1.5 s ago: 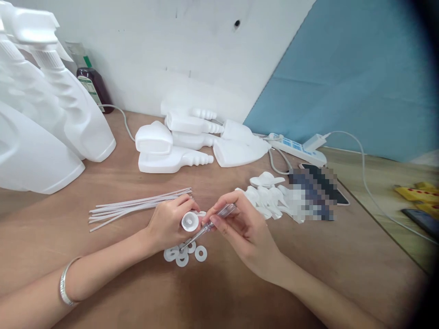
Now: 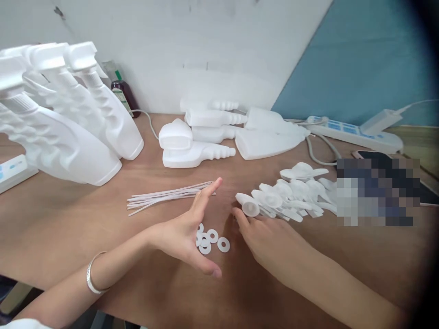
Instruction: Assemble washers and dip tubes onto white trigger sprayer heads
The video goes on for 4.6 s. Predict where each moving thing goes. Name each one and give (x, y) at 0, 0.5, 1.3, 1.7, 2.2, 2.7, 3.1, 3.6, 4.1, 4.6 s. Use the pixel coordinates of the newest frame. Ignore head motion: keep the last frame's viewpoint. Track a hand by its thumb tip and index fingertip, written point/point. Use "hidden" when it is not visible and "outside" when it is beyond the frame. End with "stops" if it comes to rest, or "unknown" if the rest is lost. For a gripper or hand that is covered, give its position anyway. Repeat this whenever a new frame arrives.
left hand: (220, 278)/(222, 179) (219, 276)/(235, 196) (232, 314)/(225, 190) (237, 314)/(228, 193) (235, 293)/(234, 209) (236, 305)/(239, 214) (236, 281)/(232, 205) (232, 250)/(227, 258) (233, 267)/(225, 270) (232, 265)/(230, 260)
right hand: (261, 231)/(241, 222) (262, 209)/(248, 194) (232, 218)/(226, 213) (199, 260)/(211, 270) (202, 257)/(217, 268) (207, 253)/(210, 263) (208, 252)/(211, 230) (204, 309)/(210, 201) (205, 301)/(205, 203) (213, 261)/(206, 257)

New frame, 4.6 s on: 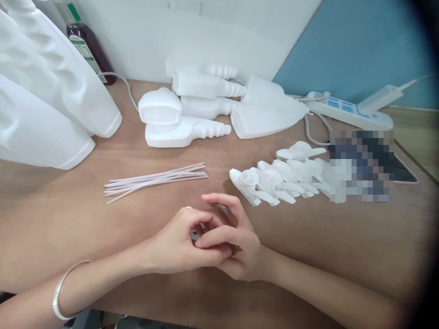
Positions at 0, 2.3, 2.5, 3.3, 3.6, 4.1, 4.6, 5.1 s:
white plastic spray bottle: (40, 126) (40, 126) (25, 117) (8, 138) (128, 187) (132, 217) (104, 267) (112, 239)
right hand: (205, 251)/(198, 249) (251, 214)/(244, 202) (257, 209)/(251, 197) (251, 245)/(245, 240) (249, 316)/(262, 253) (297, 309)/(254, 257) outside/(241, 280) (253, 275)/(243, 245)

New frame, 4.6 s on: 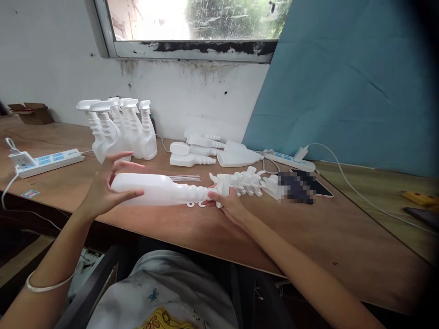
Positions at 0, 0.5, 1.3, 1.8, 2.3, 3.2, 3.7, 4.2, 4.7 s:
white plastic spray bottle: (155, 189) (162, 177) (114, 177) (182, 154) (226, 139) (234, 147) (227, 147) stops
white trigger sprayer head: (220, 189) (217, 193) (212, 195) (213, 193) (213, 196) (230, 194) (226, 195) (211, 195) (206, 198)
thin white dip tube: hidden hidden (183, 191) (157, 188) (156, 192) (145, 195) (169, 183) (158, 189) (155, 193)
left hand: (144, 190)/(134, 155) (138, 185)/(135, 151) (91, 163)/(88, 163) unknown
right hand: (206, 193)/(208, 191) (211, 187)/(211, 185) (199, 203)/(201, 194) (200, 203)/(200, 194) (198, 205)/(199, 195) (199, 206)/(199, 197) (205, 193)/(203, 193) (202, 195)/(199, 198) (195, 206)/(195, 198)

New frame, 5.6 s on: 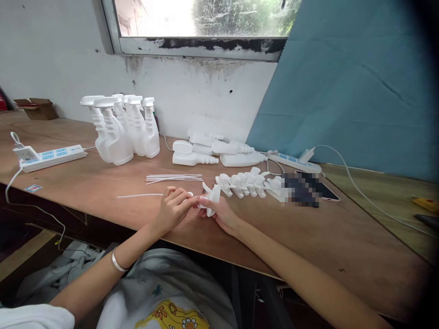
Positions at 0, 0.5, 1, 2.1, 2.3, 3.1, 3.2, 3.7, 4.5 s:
white trigger sprayer head: (211, 197) (211, 197) (209, 215) (205, 202) (207, 206) (210, 208) (210, 208) (217, 205) (212, 205)
thin white dip tube: (155, 195) (161, 194) (163, 194) (159, 192) (159, 192) (162, 202) (162, 202) (162, 204) (154, 208)
left hand: (193, 200)/(198, 202) (193, 202)/(197, 203) (193, 203)/(197, 204) (190, 198)/(193, 199) (192, 200)/(196, 202) (191, 204)/(200, 207) (190, 205)/(200, 208) (187, 208)/(205, 205) (193, 202)/(194, 196)
right hand: (199, 199)/(197, 200) (198, 209)/(199, 197) (199, 212)/(195, 210) (207, 195)/(198, 194) (200, 203)/(199, 197) (199, 208)/(197, 201) (199, 208)/(197, 202) (206, 204)/(202, 198) (202, 207)/(199, 198)

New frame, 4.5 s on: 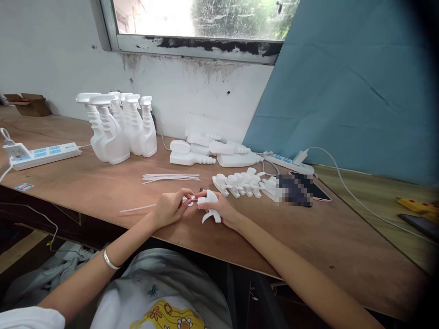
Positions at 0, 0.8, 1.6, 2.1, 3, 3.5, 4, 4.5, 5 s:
clear-handled screwdriver: hidden hidden hidden hidden (208, 195) (206, 198) (209, 209) (207, 209) (203, 212)
white trigger sprayer head: (209, 205) (209, 204) (209, 203) (199, 204) (179, 216) stops
thin white dip tube: (151, 207) (150, 210) (153, 178) (165, 180) stops
left hand: (190, 202)/(191, 195) (193, 203)/(188, 201) (188, 172)/(190, 173) (188, 176)/(191, 172) (187, 221)/(186, 213) (190, 224)/(188, 215) (187, 216)/(186, 208) (187, 219)/(188, 207) (188, 219)/(189, 209)
right hand: (198, 206)/(196, 198) (197, 204)/(197, 196) (199, 198)/(201, 193) (202, 197)/(199, 190) (211, 199)/(211, 194) (207, 201)/(208, 196) (204, 214)/(220, 204) (205, 214)/(220, 206) (203, 215)/(209, 216)

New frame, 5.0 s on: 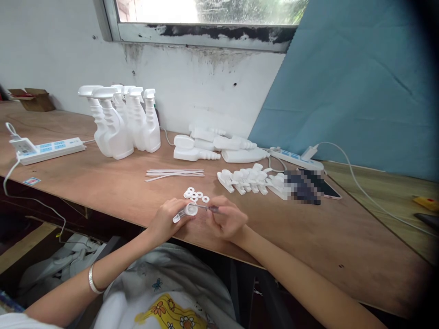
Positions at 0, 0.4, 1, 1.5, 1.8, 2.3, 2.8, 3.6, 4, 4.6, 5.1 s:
clear-handled screwdriver: (210, 208) (218, 195) (215, 194) (213, 193) (212, 195) (211, 195) (208, 196) (211, 189) (221, 187) (214, 211) (215, 209)
white trigger sprayer head: (186, 212) (187, 214) (187, 213) (186, 210) (185, 210) (185, 210) (185, 210) (186, 210) (181, 203) (197, 168) (228, 158)
white ring washer: (192, 209) (193, 211) (193, 211) (192, 206) (191, 205) (191, 205) (191, 204) (187, 196) (192, 192) hidden hidden
left hand: (193, 215)/(194, 206) (192, 218)/(196, 208) (193, 218)/(196, 208) (195, 215)/(195, 208) (195, 214)/(196, 208) (195, 214)/(196, 208) (195, 213)/(194, 210) (195, 214)/(194, 210) (188, 207)/(189, 202) (203, 173)/(198, 169) (230, 163)/(228, 155)
right hand: (209, 212)/(216, 213) (217, 197)/(229, 186) (214, 193)/(224, 183) (215, 190)/(224, 183) (214, 192)/(221, 186) (212, 193)/(219, 186) (209, 193)/(216, 187) (212, 190)/(219, 186) (223, 186)/(236, 178) (213, 193)/(215, 186) (214, 194)/(216, 187)

